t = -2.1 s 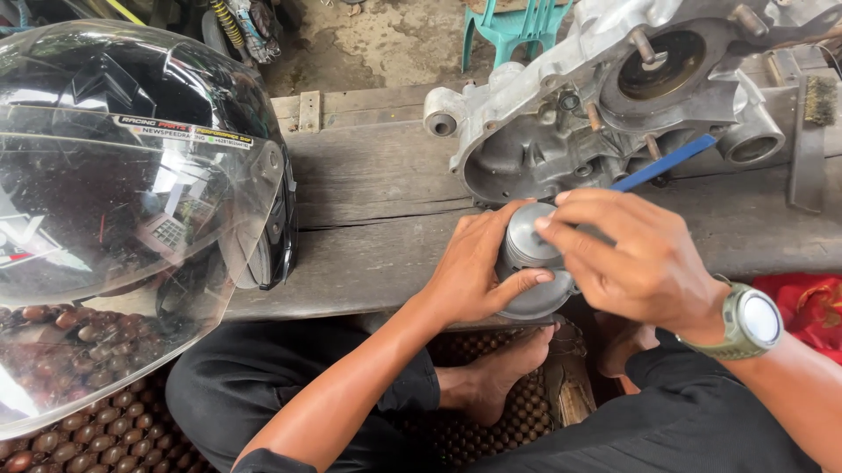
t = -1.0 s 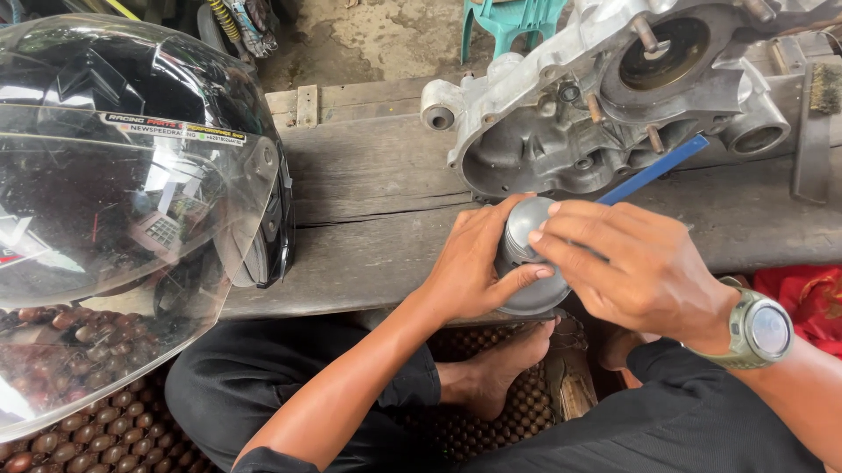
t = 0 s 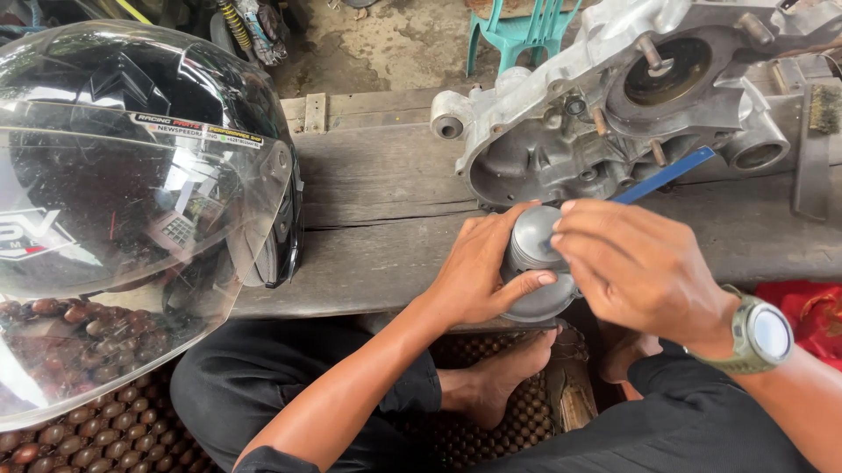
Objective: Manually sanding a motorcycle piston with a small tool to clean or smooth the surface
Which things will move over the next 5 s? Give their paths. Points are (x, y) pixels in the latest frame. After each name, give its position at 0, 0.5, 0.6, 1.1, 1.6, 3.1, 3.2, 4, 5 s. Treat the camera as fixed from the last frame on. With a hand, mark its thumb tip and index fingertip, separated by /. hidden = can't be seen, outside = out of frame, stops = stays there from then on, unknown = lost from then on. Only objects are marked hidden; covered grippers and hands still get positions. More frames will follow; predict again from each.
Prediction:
blue hacksaw blade: (628, 198) (613, 212) (619, 205) (637, 187) (632, 193) (639, 184) (634, 190) (637, 191) (615, 199)
right hand: (563, 248)/(560, 243) (546, 275)/(547, 267) (550, 267)/(549, 256) (574, 232)/(572, 235) (558, 256)/(559, 247) (573, 228)/(576, 233) (563, 243)/(567, 243) (565, 236)/(557, 234) (545, 262)/(529, 250)

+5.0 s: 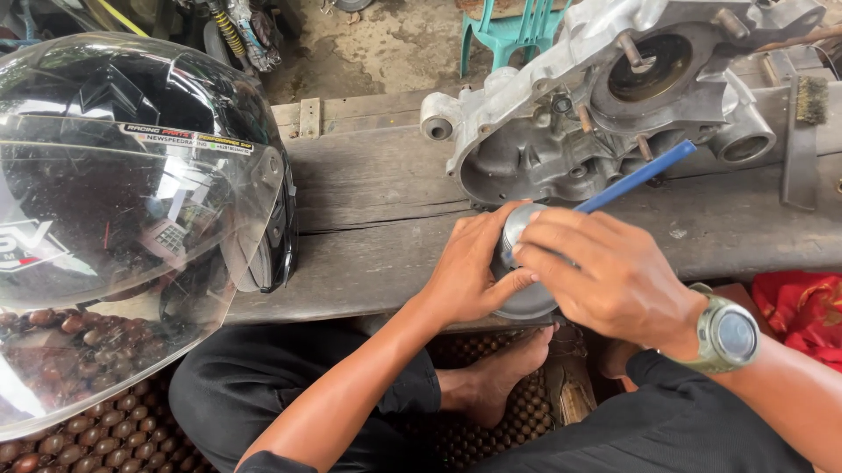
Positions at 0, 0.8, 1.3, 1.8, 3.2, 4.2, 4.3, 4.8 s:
blue hacksaw blade: (603, 198) (601, 198) (615, 180) (618, 180) (599, 199) (617, 181) (605, 193) (600, 196)
right hand: (536, 263)/(520, 251) (531, 258)/(520, 252) (543, 228)/(528, 226) (543, 225)/(532, 223) (531, 260)/(515, 253) (542, 232)/(530, 227) (529, 256)/(520, 248) (529, 256)/(517, 252)

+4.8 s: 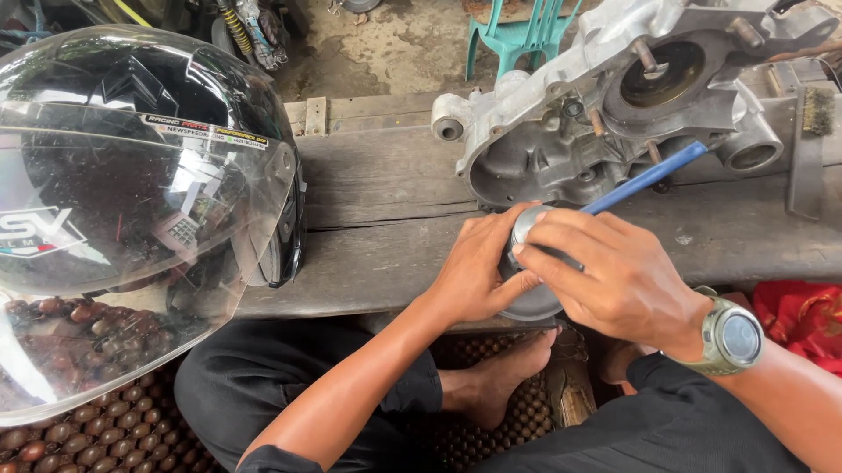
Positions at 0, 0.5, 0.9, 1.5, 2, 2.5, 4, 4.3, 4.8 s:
blue hacksaw blade: (610, 200) (621, 186) (621, 188) (619, 195) (611, 205) (618, 195) (616, 203) (631, 187) (621, 199)
right hand: (538, 258)/(526, 253) (550, 237)/(535, 233) (546, 238)/(533, 235) (539, 251)/(527, 246) (536, 263)/(523, 260) (539, 247)/(527, 246) (537, 261)/(523, 256) (555, 230)/(537, 229) (538, 254)/(530, 252)

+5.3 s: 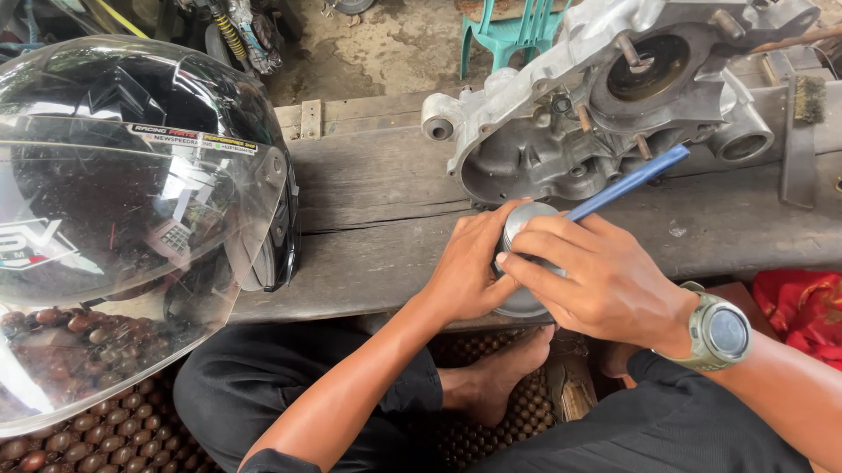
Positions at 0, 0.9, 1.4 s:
blue hacksaw blade: (595, 202) (605, 201) (619, 185)
right hand: (526, 266)/(512, 261) (534, 259)/(517, 253) (545, 230)/(531, 225)

